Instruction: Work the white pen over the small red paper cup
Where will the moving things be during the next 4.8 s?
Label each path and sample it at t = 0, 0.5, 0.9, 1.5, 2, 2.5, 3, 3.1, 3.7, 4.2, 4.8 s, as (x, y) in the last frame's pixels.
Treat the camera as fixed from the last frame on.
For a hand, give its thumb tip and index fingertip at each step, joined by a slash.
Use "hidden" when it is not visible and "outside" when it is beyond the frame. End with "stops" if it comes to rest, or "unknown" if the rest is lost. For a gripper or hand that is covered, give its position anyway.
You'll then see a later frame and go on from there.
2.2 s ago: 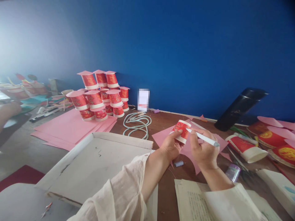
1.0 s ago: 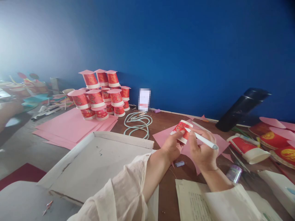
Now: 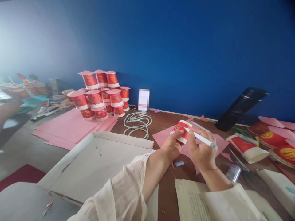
white pen: (201, 138) (201, 137) (202, 137) (203, 137) (204, 137) (205, 138) (204, 137) (205, 137) stops
right hand: (191, 132)/(190, 131) (191, 132)/(190, 131) (192, 132)/(191, 131) (193, 132)/(192, 132) (193, 132)/(192, 131) (194, 132)/(193, 129) (194, 131)/(193, 129) (194, 131)/(193, 129) (194, 131)/(194, 129) stops

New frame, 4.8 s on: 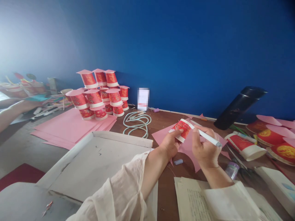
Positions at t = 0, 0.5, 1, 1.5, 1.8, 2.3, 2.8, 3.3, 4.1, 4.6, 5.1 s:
small red paper cup: (181, 130) (181, 130) (181, 130) (181, 130) (180, 129) (181, 128) (179, 128) (180, 129) (180, 129) (182, 127) (189, 124)
white pen: (206, 136) (205, 136) (203, 136) (202, 136) (204, 137) (197, 133) (200, 139) (201, 139) (199, 138) (192, 135) (201, 135)
right hand: (195, 130)/(195, 128) (195, 130)/(194, 128) (193, 130)/(192, 129) (193, 131)/(192, 130) (195, 130)/(194, 126) (192, 128)/(193, 124) (193, 131)/(191, 125) (193, 131)/(192, 130) (191, 132)/(190, 131) (184, 130)/(181, 127) (194, 127)/(187, 127)

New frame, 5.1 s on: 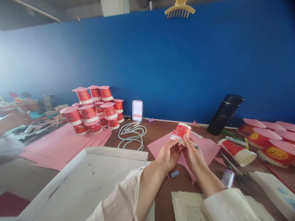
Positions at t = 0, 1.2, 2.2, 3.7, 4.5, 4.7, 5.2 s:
small red paper cup: (181, 133) (175, 132) (177, 134) (185, 134) (175, 132) stops
left hand: (177, 140)/(178, 139) (171, 138)/(172, 137) (177, 140)/(176, 140) (182, 142)/(184, 143) (179, 140)/(179, 140) stops
right hand: (186, 137)/(180, 136) (186, 141)/(186, 135) (192, 136)/(196, 130) (189, 135)/(189, 134) (181, 142)/(181, 140) stops

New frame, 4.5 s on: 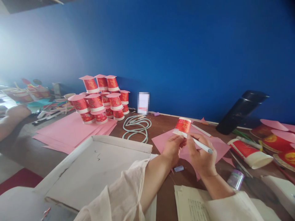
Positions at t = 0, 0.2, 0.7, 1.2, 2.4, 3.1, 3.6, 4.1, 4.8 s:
white pen: (201, 144) (200, 144) (200, 143) (202, 142) (202, 141) stops

